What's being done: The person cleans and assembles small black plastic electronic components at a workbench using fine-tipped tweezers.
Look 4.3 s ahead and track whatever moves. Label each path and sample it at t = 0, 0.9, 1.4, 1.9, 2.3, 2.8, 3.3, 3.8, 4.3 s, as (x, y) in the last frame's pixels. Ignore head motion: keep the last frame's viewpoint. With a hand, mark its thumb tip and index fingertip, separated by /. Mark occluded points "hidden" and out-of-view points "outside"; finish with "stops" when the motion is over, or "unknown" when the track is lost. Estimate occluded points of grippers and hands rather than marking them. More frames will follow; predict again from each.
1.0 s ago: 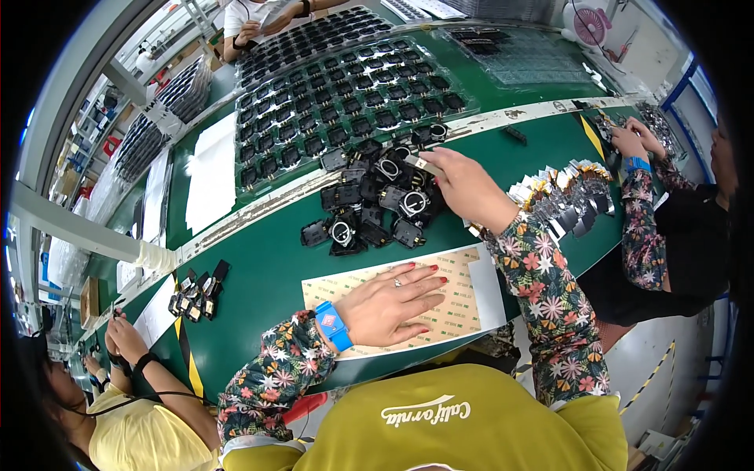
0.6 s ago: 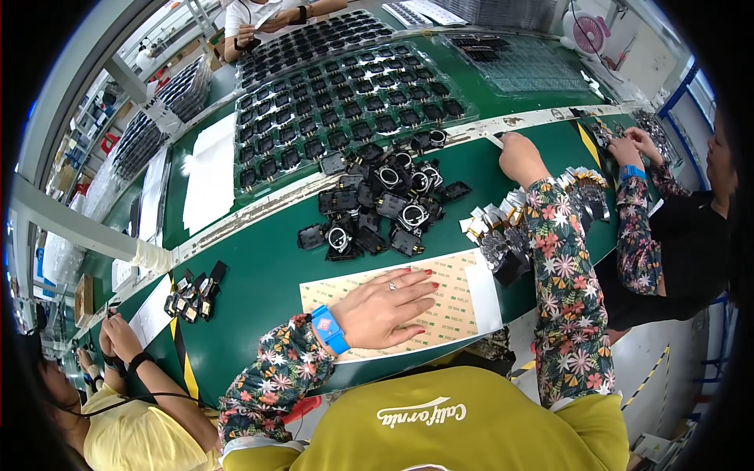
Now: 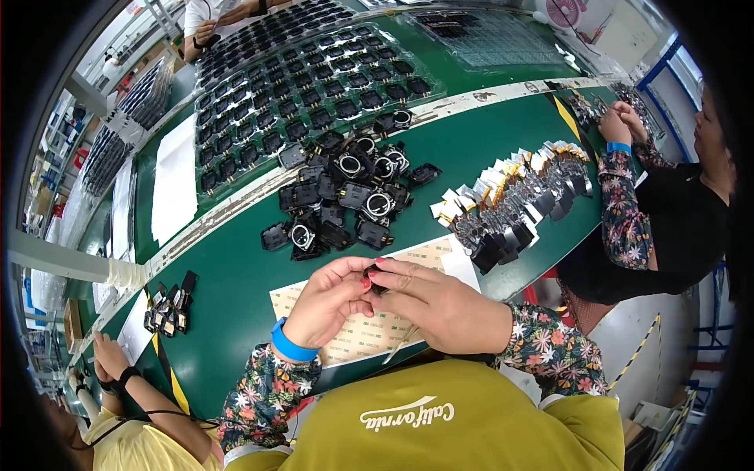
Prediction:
metal tweezers: (401, 343) (453, 252) (479, 220) (411, 329) (406, 330) (403, 334) (492, 248) (481, 245) (477, 238)
black plastic housing: (373, 278) (373, 286) (376, 288) (376, 285) (379, 287) (379, 290) (361, 296) (410, 278) (410, 277)
circuit module with battery and screen: hidden hidden (471, 233) (398, 278) (408, 287) (406, 289) (400, 306) (441, 299) (444, 297)
left hand: (359, 275)/(373, 260) (376, 293)/(381, 265) (375, 294)/(384, 269) (379, 300)/(386, 275) (381, 306)/(389, 286) (383, 305)/(388, 294) (363, 310)/(366, 304) (401, 287)/(408, 278) (406, 285)/(407, 278)
right hand: (418, 309)/(381, 297) (474, 250)/(473, 236) (481, 235)/(479, 226) (426, 307)/(401, 289) (434, 312)/(400, 293) (430, 316)/(393, 296) (464, 260)/(453, 249) (464, 245)/(456, 238) (460, 237)/(451, 232)

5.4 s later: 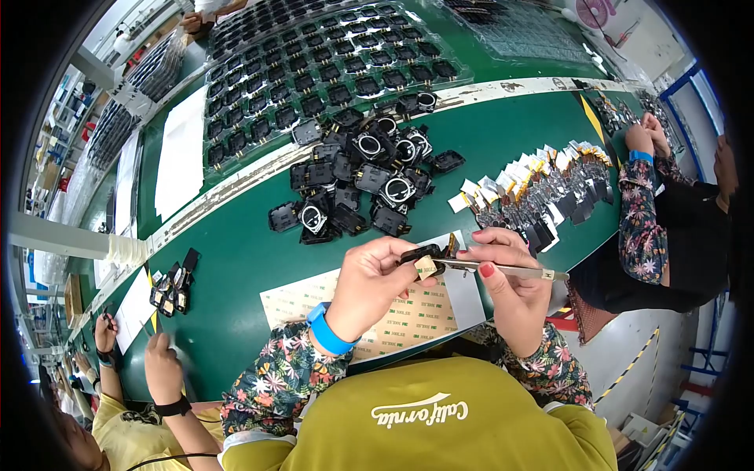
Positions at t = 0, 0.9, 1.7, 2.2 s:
metal tweezers: (501, 270) hidden (391, 316) (435, 271)
black plastic housing: (419, 254) (422, 252) (188, 302) hidden
circuit module with battery and screen: (450, 250) (453, 258) (207, 276) (199, 279)
left hand: (415, 266)/(423, 258) (413, 263)/(422, 256) (198, 301)/(194, 290) (302, 226)/(311, 201)
right hand: (482, 266)/(471, 253) (442, 256)/(446, 241) (410, 299)/(385, 285) (449, 262)/(442, 251)

